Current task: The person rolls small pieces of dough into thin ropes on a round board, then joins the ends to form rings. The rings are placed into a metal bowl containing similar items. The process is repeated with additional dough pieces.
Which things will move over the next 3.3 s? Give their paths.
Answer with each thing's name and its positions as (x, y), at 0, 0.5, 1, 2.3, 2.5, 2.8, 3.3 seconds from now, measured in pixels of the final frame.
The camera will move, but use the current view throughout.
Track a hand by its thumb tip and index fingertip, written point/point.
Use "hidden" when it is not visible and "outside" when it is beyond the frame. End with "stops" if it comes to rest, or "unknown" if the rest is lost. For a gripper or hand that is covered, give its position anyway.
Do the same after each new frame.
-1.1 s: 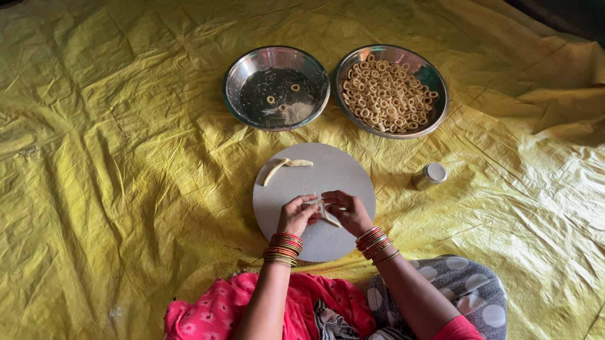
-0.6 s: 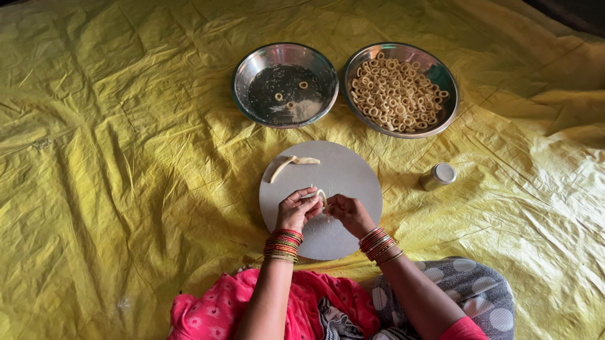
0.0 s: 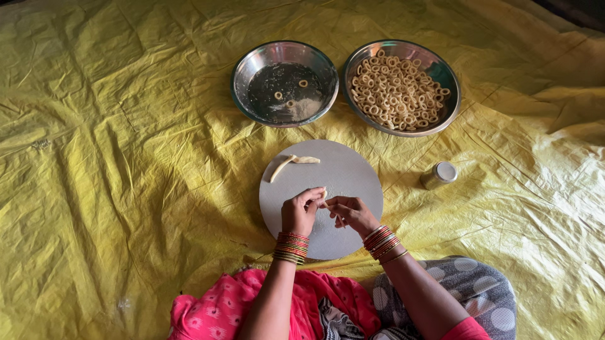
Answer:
left hand: (320, 199)/(322, 188) (315, 200)/(326, 187) (310, 192)/(304, 181) (307, 204)/(306, 196) (309, 203)/(308, 197) (312, 206)/(314, 195) (320, 202)/(316, 191)
right hand: (331, 207)/(323, 206) (334, 205)/(325, 209) (335, 207)/(335, 206) (330, 208)/(333, 199) (324, 215)/(327, 205) (330, 199)/(328, 198) (333, 199)/(327, 197)

